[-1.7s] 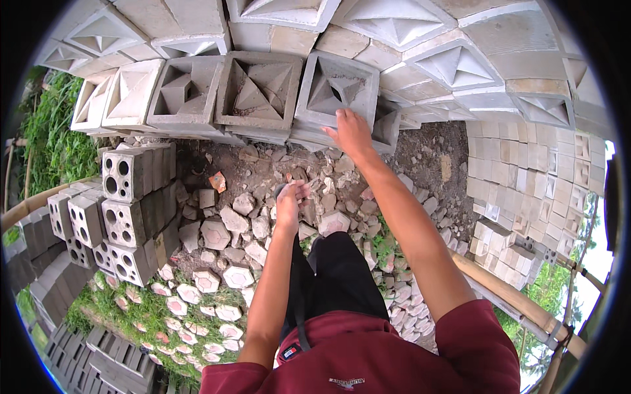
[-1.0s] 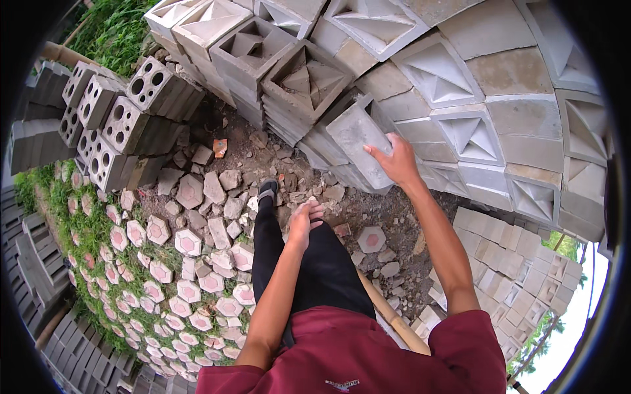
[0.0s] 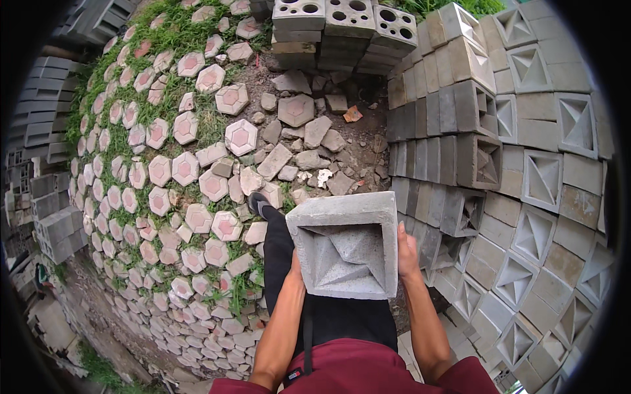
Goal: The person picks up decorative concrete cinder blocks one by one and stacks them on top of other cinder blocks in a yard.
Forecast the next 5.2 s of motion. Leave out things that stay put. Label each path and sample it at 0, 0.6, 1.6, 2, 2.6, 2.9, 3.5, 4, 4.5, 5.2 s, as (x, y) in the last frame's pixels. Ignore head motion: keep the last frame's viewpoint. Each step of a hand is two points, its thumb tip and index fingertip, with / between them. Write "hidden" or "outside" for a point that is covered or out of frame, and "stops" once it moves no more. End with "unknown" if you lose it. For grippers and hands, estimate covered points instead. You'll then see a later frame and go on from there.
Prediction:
light gray decorative concrete block: (344, 247) (162, 241) (53, 190) (41, 192) (27, 204) (28, 199) (23, 196) (22, 198) (29, 192) (51, 180)
left hand: (305, 233)/(322, 228) (151, 260)/(167, 244) (56, 224)/(59, 209) (39, 224)/(44, 211) (27, 234)/(29, 217) (29, 226)/(32, 212) (25, 219)/(26, 208) (24, 216)/(26, 208) (34, 213)/(36, 205) (55, 191)/(54, 187)
right hand: (401, 226)/(382, 234) (157, 184)/(170, 191) (36, 160)/(44, 168) (29, 166)/(36, 170) (17, 182)/(24, 187) (19, 187)/(25, 186) (19, 188)/(21, 186) (20, 190)/(23, 188) (26, 186)/(28, 184) (50, 173)/(53, 171)

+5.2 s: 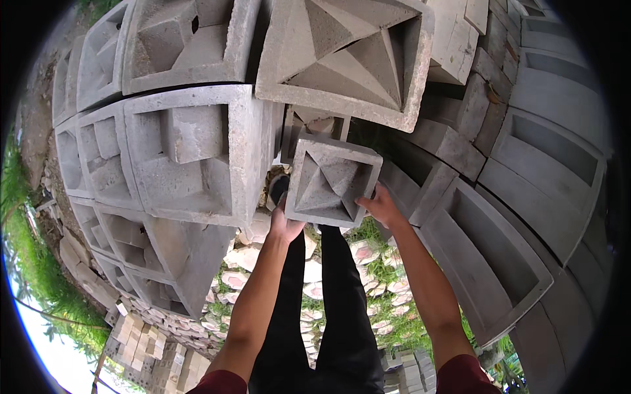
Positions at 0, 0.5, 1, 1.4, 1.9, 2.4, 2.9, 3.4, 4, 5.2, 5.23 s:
light gray decorative concrete block: (332, 182) (325, 157) (318, 156) (321, 157) (318, 147) (318, 147) (318, 147) hidden hidden hidden hidden
left hand: (287, 192)/(303, 184) (282, 172)/(294, 160) (278, 162)/(290, 150) (281, 161)/(292, 150) (271, 189)/(290, 184) (159, 330)/(192, 302) outside outside outside outside outside
right hand: (359, 198)/(362, 183) (346, 172)/(349, 157) (344, 162)/(348, 150) (346, 157)/(351, 147) (346, 185)/(349, 172) (314, 335)/(317, 323) outside outside outside outside outside

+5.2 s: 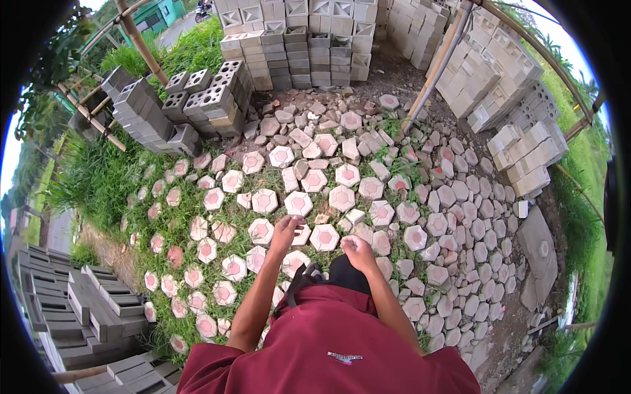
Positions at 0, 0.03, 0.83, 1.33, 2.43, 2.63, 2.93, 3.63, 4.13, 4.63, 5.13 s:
left hand: (299, 217)/(305, 217) (301, 214)/(306, 215) (317, 131)/(321, 135) (317, 86)/(320, 91) (322, 63)/(325, 66) (322, 55)/(325, 58) (316, 52)/(321, 54) (333, 57)/(338, 61) (332, 61)/(336, 64) (333, 67)/(340, 69) (344, 72)/(349, 77)
right hand: (346, 243)/(347, 241) (346, 239)/(346, 237) (352, 136)/(353, 139) (337, 94)/(339, 96) (327, 50)/(327, 51) (328, 43)/(327, 44) (327, 40)/(327, 41) (343, 54)/(343, 52) (346, 52)/(346, 51) (347, 47)/(351, 49) (342, 42)/(346, 46)

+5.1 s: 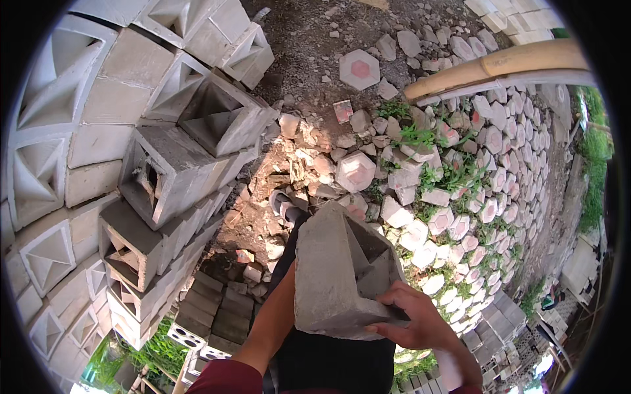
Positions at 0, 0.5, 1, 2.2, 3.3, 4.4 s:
dark gray decorative concrete block: (347, 273) (448, 302) (473, 349) (509, 359) (486, 376) (493, 376)
left hand: (330, 213)/(352, 213) (396, 266)/(405, 264) (476, 319)/(466, 316) (520, 332)/(512, 335) (496, 360)/(490, 362) (502, 364)/(497, 365)
right hand: (374, 331)/(379, 306) (488, 307)/(480, 282) (477, 362)/(474, 343) (488, 385)/(494, 367) (471, 393)/(473, 383) (483, 385)/(484, 378)

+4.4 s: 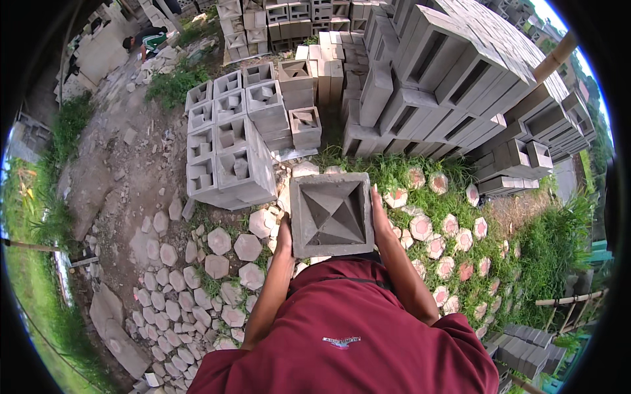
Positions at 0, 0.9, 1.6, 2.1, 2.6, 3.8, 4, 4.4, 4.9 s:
dark gray decorative concrete block: (331, 216) (314, 116) (308, 117) (309, 120) (307, 118) (306, 117) (303, 111) stops
left hand: (286, 213)/(301, 210) (283, 134)/(296, 138) (293, 144)/(298, 139) (295, 145)/(299, 141) (293, 141)/(297, 137) (291, 139)/(295, 137) (289, 135)/(295, 137) (290, 89)/(288, 92) (299, 51)/(301, 55)
right hand: (373, 190)/(355, 195) (336, 117)/(333, 119) (325, 122)/(325, 122) (323, 125)/(323, 123) (322, 123)/(324, 122) (319, 120)/(323, 121) (320, 119)/(322, 121) (322, 90)/(324, 95) (332, 52)/(336, 58)

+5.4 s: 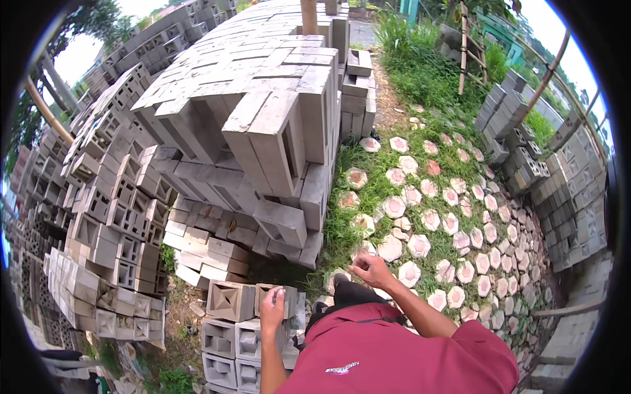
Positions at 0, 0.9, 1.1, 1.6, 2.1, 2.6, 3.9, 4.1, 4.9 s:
left hand: (281, 292)/(281, 289) (471, 234)/(469, 232) (481, 237)/(479, 236) (509, 210)/(506, 209) (521, 193)/(518, 195) (545, 182)/(542, 184) (570, 215)/(568, 217) (575, 222)/(573, 223) (576, 239)/(574, 240)
right hand: (352, 267)/(358, 268) (486, 257)/(483, 260) (491, 260)/(488, 263) (510, 234)/(507, 237) (526, 212)/(523, 215) (551, 204)/(550, 206) (570, 227)/(569, 229) (577, 235)/(575, 237) (578, 247)/(577, 248)

